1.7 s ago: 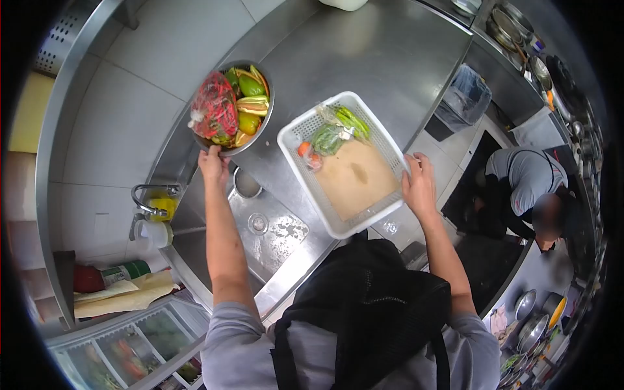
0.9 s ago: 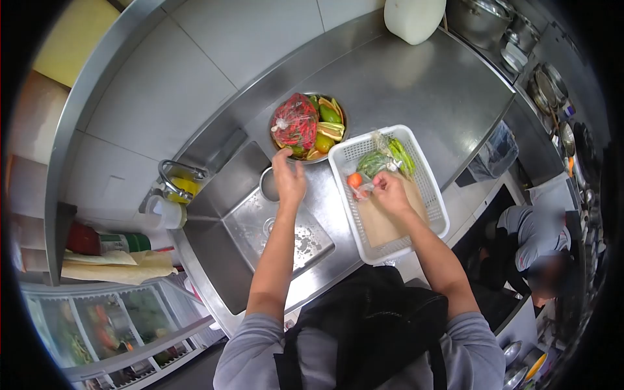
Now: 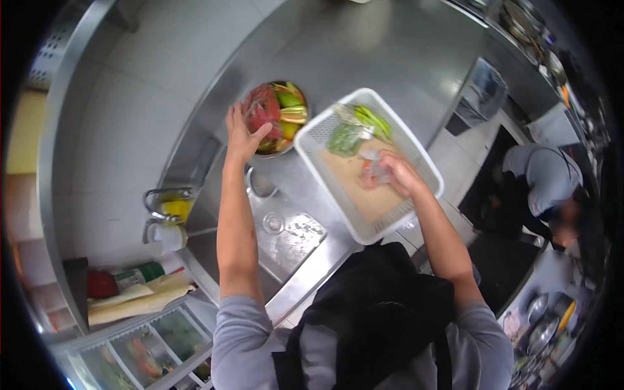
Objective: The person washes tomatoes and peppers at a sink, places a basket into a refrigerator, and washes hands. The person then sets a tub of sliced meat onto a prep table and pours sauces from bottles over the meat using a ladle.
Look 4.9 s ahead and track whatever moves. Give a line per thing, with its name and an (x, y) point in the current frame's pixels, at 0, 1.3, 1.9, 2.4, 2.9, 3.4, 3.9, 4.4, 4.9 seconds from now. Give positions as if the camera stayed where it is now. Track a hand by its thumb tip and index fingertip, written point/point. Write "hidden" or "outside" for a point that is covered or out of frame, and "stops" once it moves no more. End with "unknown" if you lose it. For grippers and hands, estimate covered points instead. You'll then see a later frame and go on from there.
clear plastic tomato bag: (373, 169) (363, 166) (361, 169) (344, 183) (353, 177) (355, 216) (442, 316) (478, 329) (481, 331)
small red tomato: hidden (358, 180) (360, 198) (389, 197) (374, 219) (381, 269) (437, 334) (465, 353) (459, 351)
small red tomato: hidden (352, 197) (345, 206) (337, 205) (353, 222) (372, 243) (443, 322) (471, 342) (472, 339)
left hand: (262, 121)/(241, 104) (347, 157)/(359, 158) (348, 170)/(350, 179) (329, 169)/(339, 176) (355, 192)/(353, 176) (357, 229)/(356, 208) (431, 326)/(449, 313) (473, 337)/(479, 329) (476, 335)/(481, 329)
right hand: (378, 166)/(371, 166) (374, 173)/(381, 157) (353, 212)/(359, 185) (371, 195)/(372, 183) (361, 219)/(368, 200) (363, 268)/(378, 249) (433, 331)/(452, 329) (465, 352)/(480, 347) (472, 351)/(477, 337)

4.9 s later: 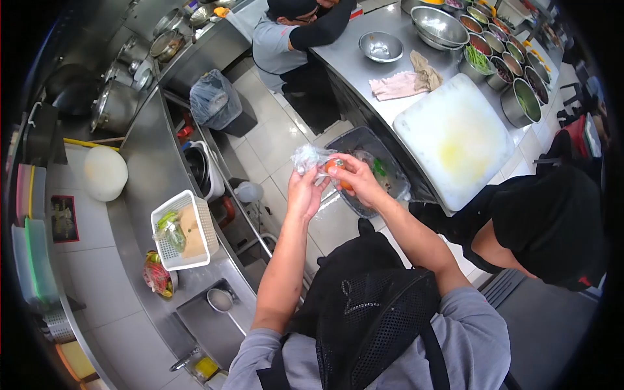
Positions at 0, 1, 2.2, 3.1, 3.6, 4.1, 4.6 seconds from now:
clear plastic tomato bag: (310, 158) (349, 161) (349, 166) hidden hidden hidden hidden
small red tomato: (346, 185) (367, 195) (366, 199) hidden hidden hidden hidden
small red tomato: (333, 166) (356, 178) (364, 181) (314, 207) (220, 337) (210, 345) (212, 350)
left hand: (314, 165)/(313, 156) (346, 180)/(345, 173) (351, 176)/(349, 173) (305, 197)/(319, 194) (193, 351)/(201, 348) (205, 348)/(208, 345) (207, 353)/(206, 348)
right hand: (332, 170)/(330, 159) (356, 179)/(354, 174) (355, 180)/(354, 175) (311, 210)/(302, 190) (223, 341)/(220, 339) (203, 353)/(203, 352) (206, 357)/(208, 352)

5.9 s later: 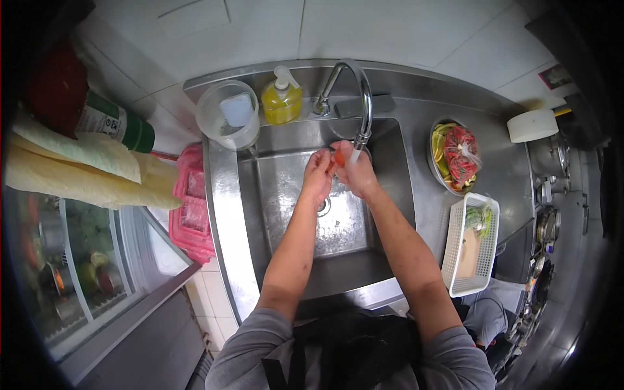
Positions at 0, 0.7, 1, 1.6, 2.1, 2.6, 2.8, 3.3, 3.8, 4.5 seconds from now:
steel bowl of cut peppers: (454, 157) (454, 157) (454, 157) (454, 157) (454, 157) (449, 156) (456, 157) (482, 230) (475, 266) (467, 264)
white plastic basket: (472, 245) (472, 245) (472, 245) (472, 245) (472, 245) (472, 245) (472, 245) (472, 245) (467, 253) (459, 254)
small red tomato: hidden hidden hidden hidden hidden hidden hidden (463, 312) (478, 310) (479, 309)
small red tomato: (339, 157) (339, 156) (339, 155) (376, 211) (423, 283) (441, 318) hidden hidden hidden hidden
chrome gooseneck faucet: (355, 86) (355, 86) (355, 86) (349, 104) (367, 101) stops
bag of red chilies: (461, 154) (461, 154) (461, 154) (461, 154) (461, 154) (456, 152) (463, 154) (488, 224) (481, 264) (470, 262)
left hand: (322, 149)/(327, 150) (337, 149)/(339, 141) (331, 148)/(341, 143) (335, 119)/(321, 106) (418, 179)/(411, 170) (438, 174)/(432, 164) (439, 183)/(435, 175) (466, 249)/(467, 238) (474, 264)/(468, 257) (458, 247)/(455, 240)
right hand: (344, 142)/(336, 153) (342, 152)/(347, 147) (331, 160)/(330, 146) (367, 214)/(370, 210) (415, 285)/(414, 281) (436, 320)/(437, 315) (441, 319)/(440, 319) (474, 298)/(466, 297) (491, 295)/(479, 294) (483, 296)/(480, 294)

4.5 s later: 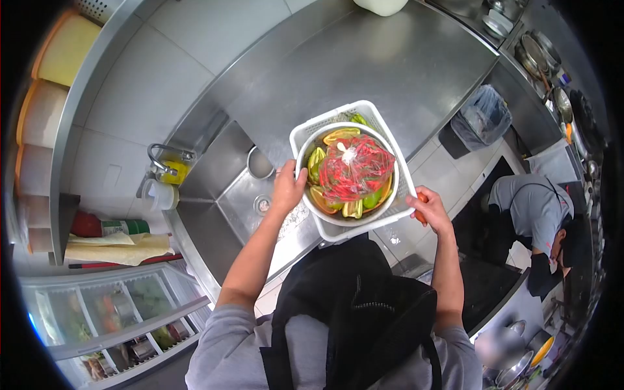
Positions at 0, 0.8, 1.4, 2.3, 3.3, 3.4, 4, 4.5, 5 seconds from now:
white plastic basket: (353, 171) (346, 171) (338, 172) stops
small red tomato: (421, 218) (415, 199) (424, 196) hidden hidden hidden hidden (394, 195) (384, 202)
small red tomato: hidden hidden (423, 179) (410, 180) (354, 165) (356, 167) hidden hidden hidden
green bell pepper piece: hidden hidden hidden hidden (338, 169) (338, 174) (360, 173) (389, 175) (374, 183)
left hand: (304, 171)/(298, 167) (317, 222)/(313, 211) (302, 182)/(295, 177) (313, 167)/(317, 151) (333, 168)/(339, 156) (339, 168)/(338, 154) (319, 211)/(311, 192) (298, 174)/(295, 167) (299, 169)/(301, 159)
right hand: (408, 199)/(409, 198) (397, 186)/(399, 181) (410, 178)/(413, 179) (400, 185)/(407, 179) (340, 191)/(346, 161) (347, 185)/(341, 168) (358, 182)/(351, 168) (386, 184)/(376, 172) (373, 189)/(369, 177)

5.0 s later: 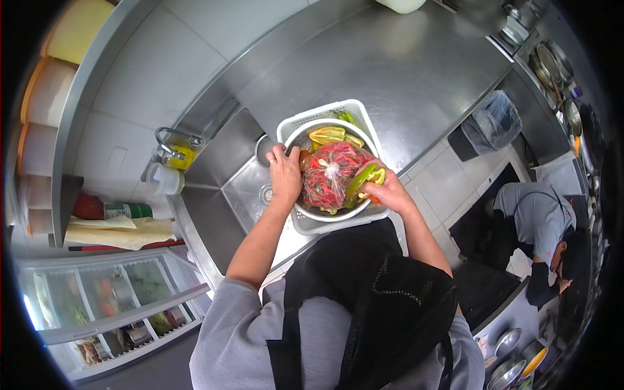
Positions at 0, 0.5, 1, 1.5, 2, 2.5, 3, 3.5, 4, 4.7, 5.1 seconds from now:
white plastic basket: (333, 167) (333, 167) (333, 167) (333, 167) (333, 167) (333, 167) (333, 167) (319, 167) (310, 171) (329, 170) (326, 170)
small red tomato: (374, 200) (375, 198) (376, 196) (364, 196) (349, 196) (334, 195) (350, 176) (366, 175) (383, 191) (400, 207) (394, 214)
small red tomato: hidden hidden hidden hidden hidden (330, 173) (346, 163) (363, 153) (312, 181) (397, 189) hidden
green bell pepper piece: (366, 180) (368, 176) (368, 174) (342, 160) (341, 161) (309, 185) (266, 187) (259, 189) (288, 189) (278, 227) (289, 224)
orange-green bell pepper piece: (303, 159) (282, 170) (271, 174) (308, 159) (314, 166) (295, 177) (253, 183) (246, 188) (271, 183) (262, 227) (276, 221)
left hand: (294, 163)/(297, 153) (276, 174)/(277, 157) (268, 185)/(259, 166) (313, 175)/(303, 138) (326, 177)/(312, 143) (313, 189)/(300, 155) (265, 189)/(263, 163) (256, 189)/(252, 168) (287, 186)/(277, 160) (281, 229)/(258, 214) (295, 223)/(278, 206)
right hand: (363, 187)/(361, 174) (363, 182)/(361, 162) (363, 181)/(362, 171) (343, 166)/(345, 163) (332, 173)/(334, 163) (308, 183)/(318, 167) (332, 151)/(333, 150) (351, 154)/(352, 150) (300, 186)/(301, 177) (383, 189)/(388, 189) (381, 204)/(380, 203)

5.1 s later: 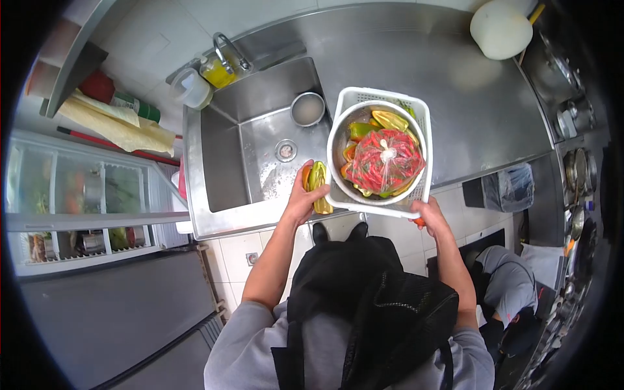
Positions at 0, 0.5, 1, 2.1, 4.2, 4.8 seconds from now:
white plastic basket: (379, 152) (376, 155) (376, 160) (309, 184) hidden hidden
small red tomato: (419, 221) (421, 224) (434, 225) hidden hidden hidden
green bell pepper piece: (320, 186) (302, 182) (307, 189) (297, 253) hidden hidden
orange-green bell pepper piece: (307, 177) (288, 180) hidden hidden hidden hidden
left hand: (329, 188)/(314, 163) (309, 187)/(300, 164) (317, 194)/(304, 165) (306, 248)/(303, 230) unknown
right hand: (414, 207)/(410, 206) (409, 209)/(409, 208) (422, 212)/(420, 213) (382, 157)/(369, 158) unknown

